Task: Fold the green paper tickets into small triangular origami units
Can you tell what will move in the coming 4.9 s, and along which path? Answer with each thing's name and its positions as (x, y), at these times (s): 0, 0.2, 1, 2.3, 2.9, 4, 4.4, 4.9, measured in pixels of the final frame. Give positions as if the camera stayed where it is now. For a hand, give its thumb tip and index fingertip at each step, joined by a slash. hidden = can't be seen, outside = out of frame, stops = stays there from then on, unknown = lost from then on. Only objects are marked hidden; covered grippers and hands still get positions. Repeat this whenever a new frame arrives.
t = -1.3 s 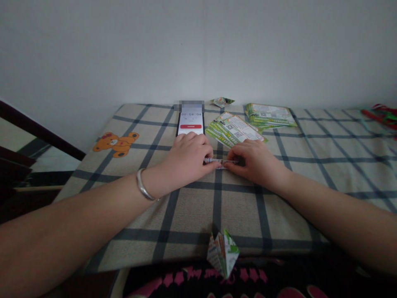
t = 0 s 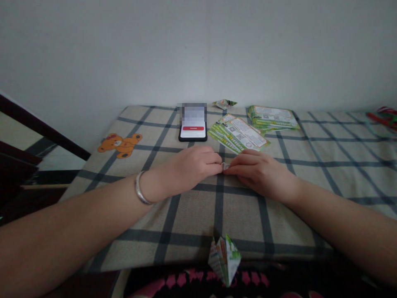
small folded paper origami unit: (223, 168) (224, 168) (223, 168) (227, 167) (229, 172) (228, 150) (244, 109) (235, 103)
left hand: (218, 170)/(221, 172) (215, 173)/(216, 174) (202, 173)/(209, 175) (217, 169)/(216, 164) (224, 174)/(218, 173) (210, 152)/(220, 135) (211, 154)/(223, 142) (212, 156)/(220, 153)
right hand: (234, 173)/(223, 175) (235, 173)/(225, 178) (240, 176)/(237, 181) (233, 171)/(231, 164) (230, 176)/(233, 176) (251, 154)/(246, 153) (262, 111)/(261, 113) (245, 102)/(243, 104)

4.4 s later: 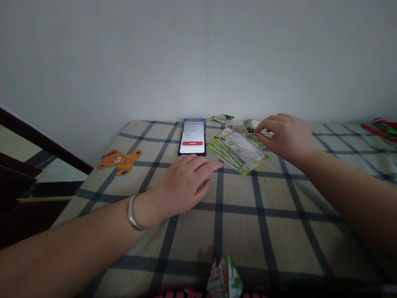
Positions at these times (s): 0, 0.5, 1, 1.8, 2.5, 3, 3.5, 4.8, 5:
small folded paper origami unit: (241, 130) (232, 123) stops
green paper ticket with orange-printed back: (239, 150) (239, 150) (239, 150) (239, 152) (237, 153) (233, 161) (235, 173) (230, 182) (229, 185)
left hand: (209, 179)/(221, 166) (210, 180)/(218, 175) (211, 182)/(218, 177) unknown
right hand: (258, 133)/(257, 134) (241, 123)/(240, 124) (244, 156)/(240, 141) (244, 178)/(236, 159) (242, 171)/(236, 156) (237, 182)/(235, 173) (229, 197)/(226, 190) (244, 208)/(240, 210) (243, 213)/(237, 213)

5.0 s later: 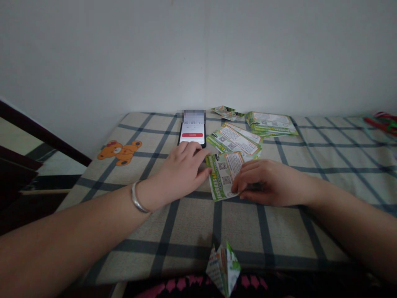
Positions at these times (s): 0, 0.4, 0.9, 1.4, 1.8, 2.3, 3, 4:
green paper ticket with orange-printed back: (229, 175) (228, 174) (227, 170) (227, 170) (227, 170) (225, 172) (223, 169) (222, 167)
left hand: (209, 168)/(210, 154) (209, 171)/(207, 157) (206, 161)/(209, 158) (212, 171)/(211, 159) (213, 170)/(216, 155) (211, 166)/(216, 158) (206, 161)/(210, 155) (207, 160)/(207, 153)
right hand: (242, 198)/(236, 198) (238, 193)/(235, 193) (229, 170)/(232, 170) (227, 168)/(231, 165) (227, 167)/(230, 165) (228, 166)/(231, 161) (236, 163)/(233, 153) (236, 163)/(236, 155)

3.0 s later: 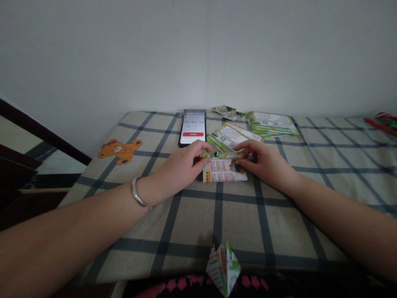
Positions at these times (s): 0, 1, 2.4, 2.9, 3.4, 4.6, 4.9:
left hand: (207, 160)/(211, 154) (208, 158)/(208, 152) (207, 156)/(209, 152) (207, 157)/(209, 157) (206, 161)/(207, 161) (210, 164)/(214, 163) (212, 168)/(215, 170)
right hand: (238, 161)/(234, 152) (237, 161)/(237, 154) (237, 159)/(242, 156) (238, 162)/(239, 160) (236, 164)/(237, 162) (234, 164)/(228, 170) (235, 164)/(228, 171)

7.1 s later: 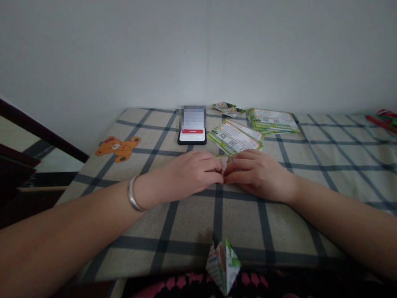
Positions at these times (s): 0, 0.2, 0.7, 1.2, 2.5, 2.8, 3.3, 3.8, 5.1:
green paper ticket with orange-printed back: (223, 169) (223, 169) (223, 169) (223, 169) (223, 169) (224, 169) (223, 166) (225, 164) (225, 161)
left hand: (214, 179)/(219, 183) (215, 180)/(219, 183) (213, 180)/(216, 184) (205, 178)/(209, 185) (198, 176)/(201, 188) (211, 181)/(212, 175) (215, 177)/(211, 177) (224, 178)/(216, 176) (213, 165)/(209, 168)
right hand: (230, 184)/(225, 185) (230, 184)/(227, 185) (235, 183)/(233, 187) (240, 185)/(239, 187) (256, 178)/(251, 187) (240, 180)/(235, 178) (231, 179)/(227, 176) (232, 174)/(231, 175) (245, 167)/(245, 168)

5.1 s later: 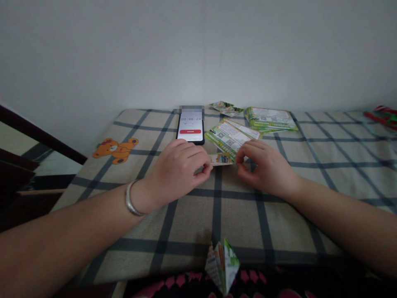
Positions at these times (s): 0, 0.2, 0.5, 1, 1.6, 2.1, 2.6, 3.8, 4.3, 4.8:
green paper ticket with orange-printed back: (221, 160) (219, 158) (221, 160) (220, 164) (219, 161) (220, 163) (220, 165) (221, 170) (218, 168) (217, 164)
left hand: (208, 164)/(205, 168) (207, 164)/(205, 167) (208, 165)/(210, 166) (212, 168)/(211, 172) (201, 161)/(201, 163) (199, 161)/(199, 164) (206, 169)/(203, 163) (201, 160)/(204, 159) (206, 163)/(209, 159) (207, 163)/(214, 153)
right hand: (241, 166)/(241, 166) (241, 165)/(240, 163) (233, 168)/(230, 169) (225, 175)/(225, 176) (236, 172)/(235, 172) (241, 175)/(242, 178) (241, 175)/(241, 177) (233, 185)/(222, 183) (229, 183)/(223, 177) (235, 169)/(231, 166)

